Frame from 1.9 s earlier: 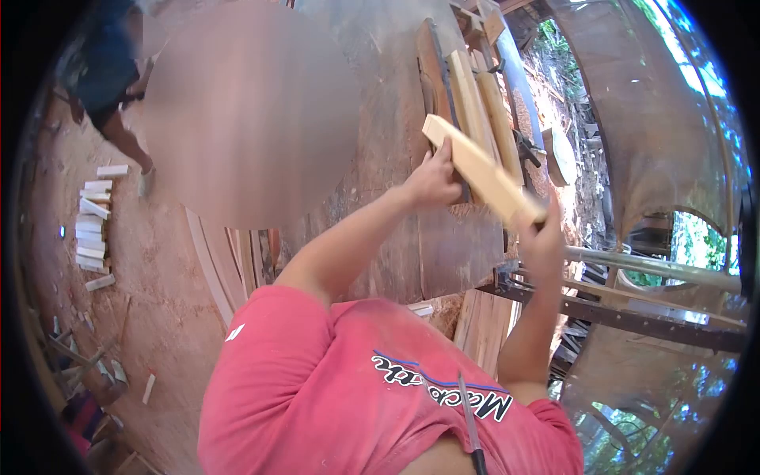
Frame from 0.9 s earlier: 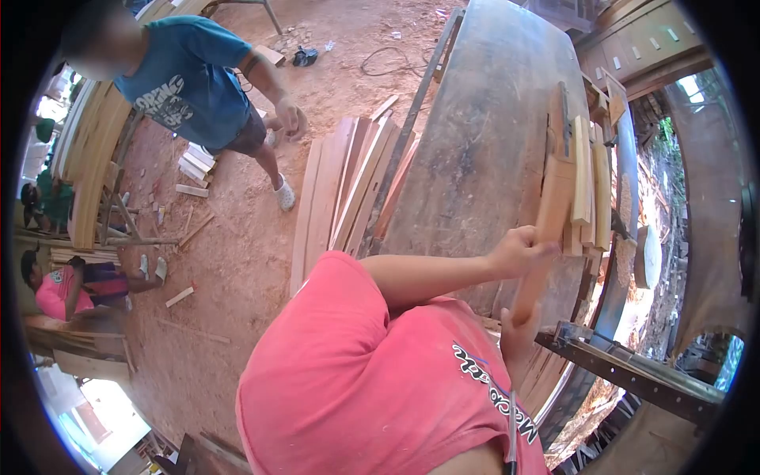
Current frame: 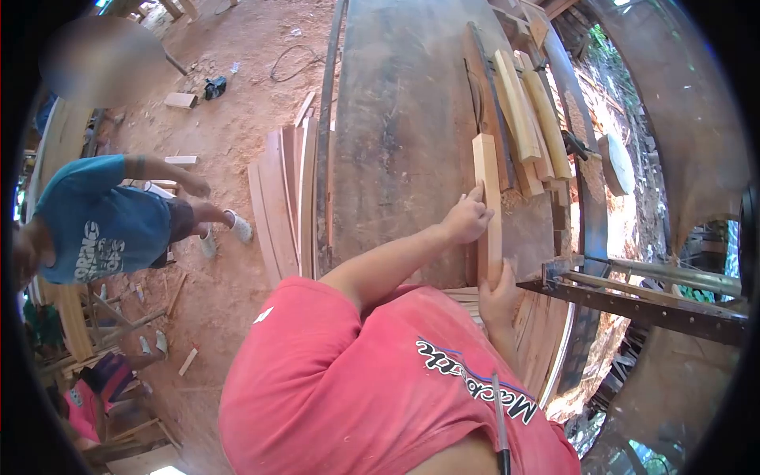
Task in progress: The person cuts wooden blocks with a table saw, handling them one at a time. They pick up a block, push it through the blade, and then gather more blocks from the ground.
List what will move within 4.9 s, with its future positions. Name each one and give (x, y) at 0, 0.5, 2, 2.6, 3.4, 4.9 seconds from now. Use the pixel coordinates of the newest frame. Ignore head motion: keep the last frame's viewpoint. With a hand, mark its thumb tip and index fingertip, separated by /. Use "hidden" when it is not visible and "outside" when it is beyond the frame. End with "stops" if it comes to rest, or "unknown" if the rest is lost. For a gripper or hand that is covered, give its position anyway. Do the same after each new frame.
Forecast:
curved pale wooden block: (489, 208) (491, 200) (487, 176) (500, 168) (519, 96) (522, 129)
left hand: (493, 214)/(479, 222) (489, 205)/(480, 209) (492, 189)/(490, 192) (499, 169)/(492, 177) (508, 119)/(505, 132) (501, 139)/(502, 144)
right hand: (484, 278)/(503, 262) (484, 280)/(501, 250) (485, 249)/(499, 221) (514, 229)/(525, 207) (567, 66)/(573, 72) (564, 139)/(567, 134)

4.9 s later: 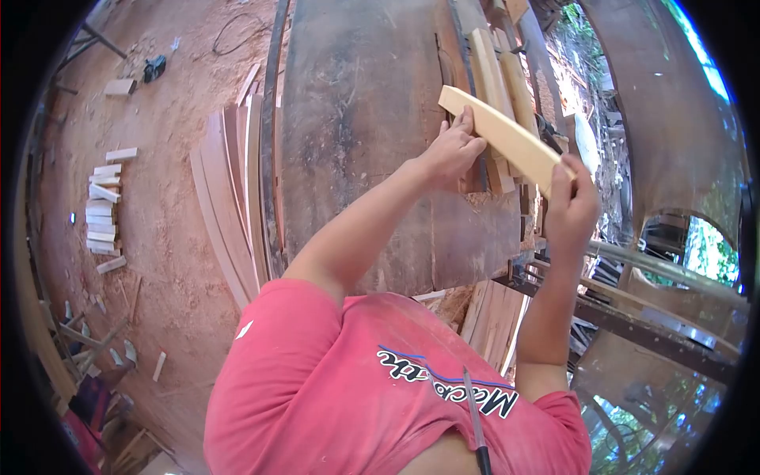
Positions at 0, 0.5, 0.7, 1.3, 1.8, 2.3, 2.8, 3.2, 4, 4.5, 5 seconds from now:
curved pale wooden block: (508, 138) (507, 72) (505, 64) (466, 205) (512, 248) (465, 219) (466, 305) (430, 352) hidden hidden hidden
curved pale wooden block: (490, 83) (490, 83) (490, 83) (490, 83) (490, 83) (490, 83) (490, 83) (490, 83) (494, 103) (490, 221) (459, 227)
left hand: (480, 143)/(477, 143) (487, 108)/(486, 119) (489, 103)/(486, 114) (454, 217)/(440, 220) (500, 264)/(502, 246) (469, 204)/(466, 224) (468, 291)/(469, 274) (513, 145)/(489, 133) (516, 152)/(499, 158) (459, 298)/(445, 300) (473, 225)/(472, 222)
right hand: (561, 169)/(564, 159) (566, 31)/(567, 39) (558, 17)/(559, 26) (467, 285)/(480, 266) (530, 307)/(519, 283) (450, 297)/(473, 273) (469, 369)/(481, 349) (423, 359)/(421, 363) (451, 321)/(442, 317) (465, 275)/(471, 262) (489, 295)/(455, 269)

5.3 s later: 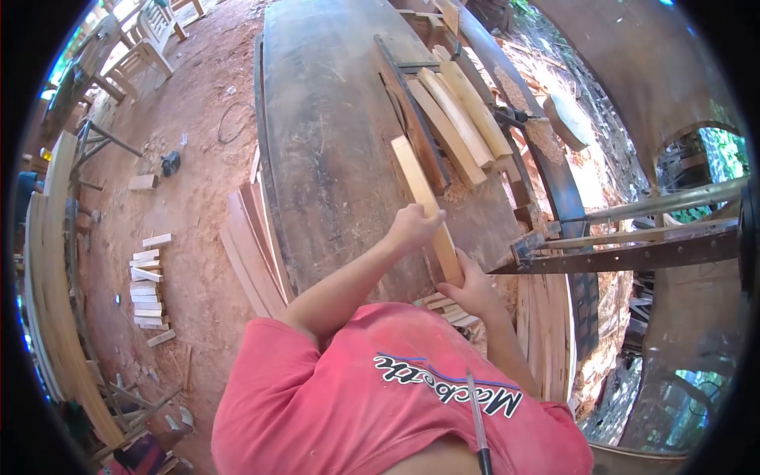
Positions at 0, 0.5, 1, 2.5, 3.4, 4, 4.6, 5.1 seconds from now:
curved pale wooden block: (429, 208) (433, 199) (430, 192) (441, 149) (429, 76) (445, 147) (500, 184) (435, 204)
left hand: (440, 213)/(423, 219) (435, 210)/(428, 216) (434, 201)/(428, 208) (423, 157)/(424, 168) (421, 115)/(429, 125) (425, 159)/(430, 154) (489, 221)/(477, 199) (442, 217)/(432, 219)
right hand: (445, 287)/(456, 246) (447, 279)/(454, 244) (444, 267)/(449, 231) (468, 177)/(473, 157) (426, 14)/(436, 22) (473, 174)/(487, 156) (511, 261)/(519, 240) (453, 273)/(466, 251)

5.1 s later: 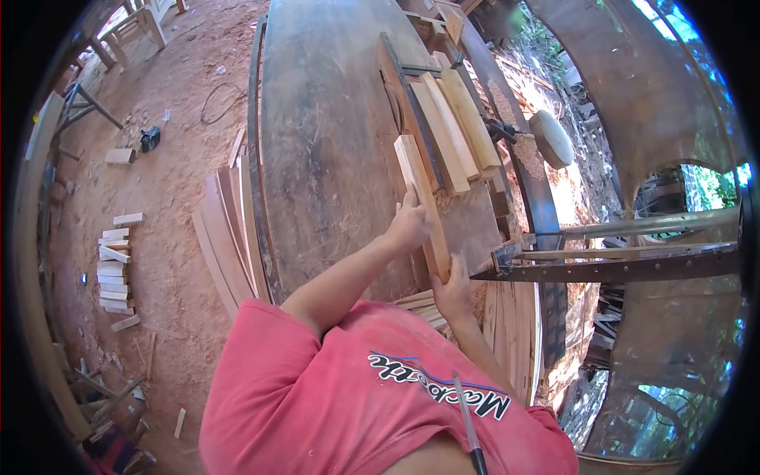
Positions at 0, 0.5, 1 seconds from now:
curved pale wooden block: (424, 205) (423, 200) (419, 189)
left hand: (431, 219)/(419, 220) (427, 216)/(419, 220) (425, 205)/(421, 208)
right hand: (438, 274)/(452, 254) (435, 276)/(442, 245) (434, 264)/(438, 233)

